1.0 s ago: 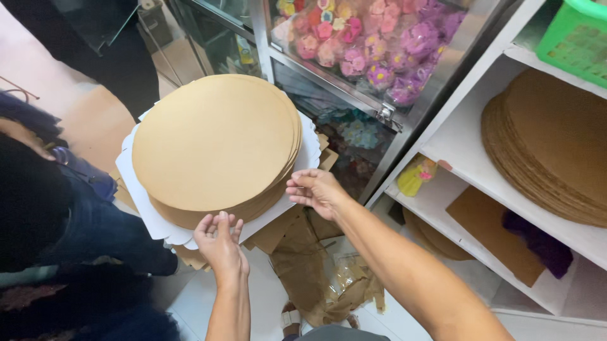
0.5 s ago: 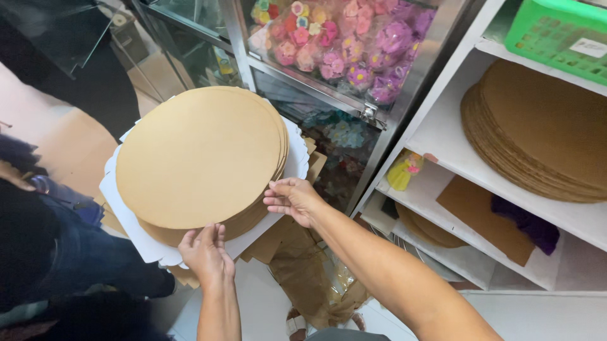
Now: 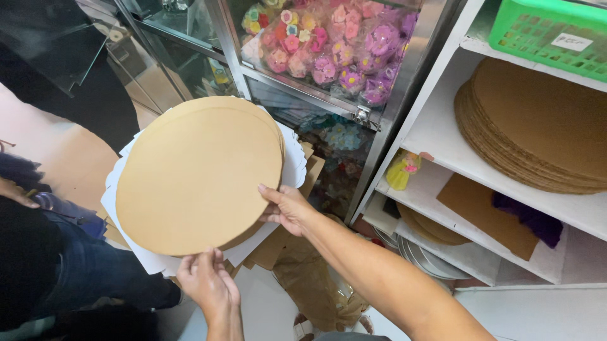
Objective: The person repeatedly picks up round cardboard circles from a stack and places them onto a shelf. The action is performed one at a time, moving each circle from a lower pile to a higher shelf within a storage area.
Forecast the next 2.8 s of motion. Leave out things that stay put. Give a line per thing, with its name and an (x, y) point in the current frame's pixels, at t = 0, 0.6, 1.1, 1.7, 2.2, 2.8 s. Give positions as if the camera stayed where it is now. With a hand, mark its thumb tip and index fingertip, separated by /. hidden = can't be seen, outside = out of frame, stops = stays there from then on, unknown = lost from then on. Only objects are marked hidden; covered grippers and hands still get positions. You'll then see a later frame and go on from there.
round brown cardboard circle: (198, 181) (249, 182) (395, 185) (550, 162) (573, 131) (581, 126)
left hand: (208, 247)/(199, 255) (265, 269)/(258, 259) (342, 263)/(339, 262) (461, 185)/(455, 178) (501, 127)/(492, 129) (503, 127)/(480, 104)
right hand: (259, 188)/(262, 191) (324, 217)/(318, 200) (433, 275)/(422, 260) (562, 248)/(563, 232) (596, 185)/(594, 183) outside/(596, 178)

